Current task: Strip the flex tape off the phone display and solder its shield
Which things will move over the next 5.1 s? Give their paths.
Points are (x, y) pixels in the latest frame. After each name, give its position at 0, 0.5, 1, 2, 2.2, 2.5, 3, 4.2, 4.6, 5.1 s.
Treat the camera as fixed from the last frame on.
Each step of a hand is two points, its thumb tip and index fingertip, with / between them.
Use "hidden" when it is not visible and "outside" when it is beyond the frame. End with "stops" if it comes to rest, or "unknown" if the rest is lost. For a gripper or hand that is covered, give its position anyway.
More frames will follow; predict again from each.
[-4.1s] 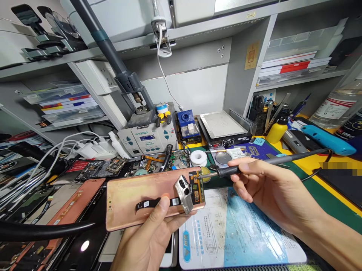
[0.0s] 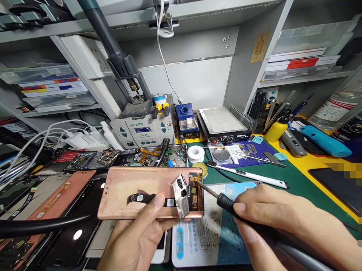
copper-backed phone display: (152, 193) (151, 193) (153, 192) (197, 216) (193, 228) (195, 220) (197, 215) (200, 212) stops
gray soldering iron: hidden hidden (290, 201) (287, 141) (283, 139) (287, 136) (296, 126) (344, 135) (289, 141) (284, 169)
metal tweezers: hidden hidden hidden hidden hidden hidden hidden (233, 103) (149, 156) (129, 219)
left hand: (168, 192)/(172, 185) (166, 193)/(167, 172) (167, 191)/(172, 185) (206, 225)/(185, 227) (210, 224)/(178, 228) (212, 219)/(173, 218) (205, 186)/(183, 185) (248, 117)/(238, 107) (165, 162)/(157, 155) (144, 226)/(144, 216)

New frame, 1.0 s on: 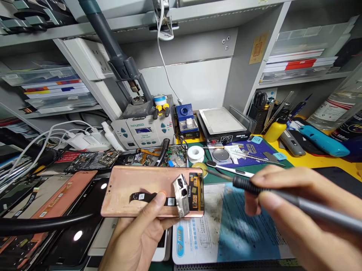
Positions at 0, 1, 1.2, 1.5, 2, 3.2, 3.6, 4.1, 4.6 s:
copper-backed phone display: (153, 191) (196, 215) (193, 226) (195, 218) (197, 214) (200, 211) stops
gray soldering iron: (286, 198) (284, 141) (281, 139) (285, 136) (293, 126) (340, 134) (286, 141) (280, 168) (259, 178)
metal tweezers: hidden hidden hidden hidden hidden (231, 104) (150, 155) (131, 217) (138, 239)
left hand: (167, 190)/(172, 184) (206, 223)/(185, 225) (210, 222)/(178, 226) (211, 217)/(173, 217) (204, 185)/(183, 185) (246, 118)/(237, 108) (166, 162)/(158, 155) (146, 224)/(145, 214) (155, 255)/(156, 242)
right hand: (255, 186)/(259, 182) (263, 125)/(253, 133) (264, 125)/(251, 130) (271, 121)/(255, 125) (285, 116)/(268, 120) (318, 110)/(302, 113) (257, 132)/(247, 138) (250, 163)/(266, 176) (239, 181)/(247, 187)

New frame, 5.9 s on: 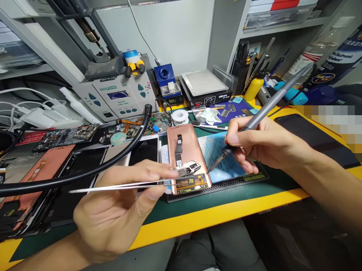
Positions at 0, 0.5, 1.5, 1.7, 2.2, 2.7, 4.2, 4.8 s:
gray soldering iron: (251, 125) (251, 127) (251, 133) stops
metal tweezers: (124, 187) (140, 188) (143, 185) (143, 185) (145, 184) stops
left hand: (157, 188)/(163, 183) (164, 184)/(177, 180) (161, 187)/(178, 172) (162, 185)/(180, 173) (164, 184)/(180, 177) (165, 184)/(181, 177) (163, 184)/(176, 178) (164, 184)/(174, 179)
right hand: (228, 143)/(238, 145) (223, 148)/(233, 151) (218, 165)/(225, 159) (217, 165)/(225, 159) (218, 167)/(225, 159) (220, 168)/(226, 159) (217, 168)/(222, 161) (218, 169)/(222, 161)

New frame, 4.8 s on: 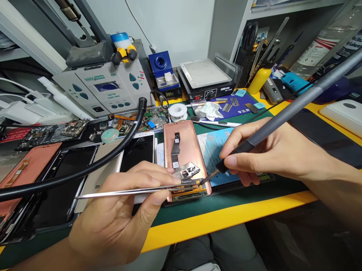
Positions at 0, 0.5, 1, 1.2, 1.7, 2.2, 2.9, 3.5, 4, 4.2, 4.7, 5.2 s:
right hand: (221, 173)/(225, 163) (221, 162)/(227, 163) (221, 157)/(229, 158) (222, 157)/(230, 159) (222, 169)/(229, 163) (220, 174)/(225, 166) (221, 174)/(227, 165) (223, 172)/(229, 165) (224, 154)/(235, 159) (225, 154)/(236, 158) (228, 158)/(237, 162) (223, 171)/(231, 165)

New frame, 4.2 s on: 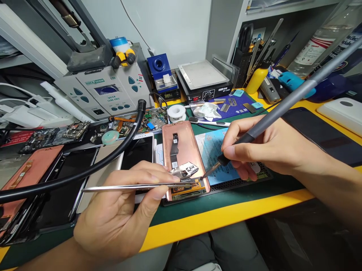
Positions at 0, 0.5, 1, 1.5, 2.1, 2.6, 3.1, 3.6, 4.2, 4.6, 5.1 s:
gray soldering iron: (258, 129) (259, 130) (260, 133) (260, 134) (260, 134) (260, 134) (258, 136) (257, 136) stops
metal tweezers: (139, 187) (139, 187) (138, 187) (138, 187) (138, 187) (133, 189) (115, 213) (130, 221) stops
left hand: (158, 189)/(164, 184) (159, 188)/(164, 184) (161, 187)/(168, 188) (158, 189)/(167, 188) (159, 188)/(166, 185) (160, 188)/(166, 186) (138, 211)/(146, 204) (160, 217)/(162, 215) (154, 213)/(160, 209) (157, 221)/(158, 215) (159, 220)/(163, 216)
right hand: (222, 153)/(232, 157) (225, 158)/(233, 161) (220, 170)/(228, 164) (219, 171)/(226, 165) (218, 170)/(226, 165) (218, 169)/(225, 163) (216, 170)/(223, 164) (218, 174)/(224, 166) (215, 166)/(222, 164) stops

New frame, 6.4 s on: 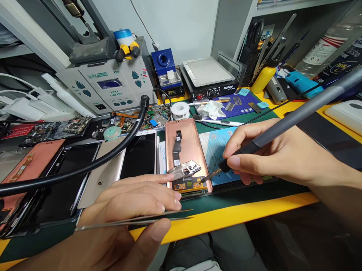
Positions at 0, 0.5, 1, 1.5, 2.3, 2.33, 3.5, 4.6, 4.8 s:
gray soldering iron: (267, 136) (267, 136) (267, 136) (266, 136) (275, 122) (276, 121) (297, 85) (295, 57) (301, 66)
metal tweezers: (134, 222) (133, 222) (133, 222) (133, 223) (121, 222) (120, 223) hidden hidden hidden
left hand: (160, 216)/(169, 214) (159, 220)/(167, 215) (161, 223)/(163, 217) (164, 222)/(164, 215) (148, 221)/(158, 222) (147, 219)/(156, 218) unknown
right hand: (224, 170)/(229, 164) (223, 167)/(229, 164) (225, 163)/(228, 164) (225, 163)/(230, 164) (230, 146)/(239, 150) (231, 145)/(239, 149) (239, 105)/(247, 123) (220, 96)/(212, 110) (230, 97)/(217, 109)

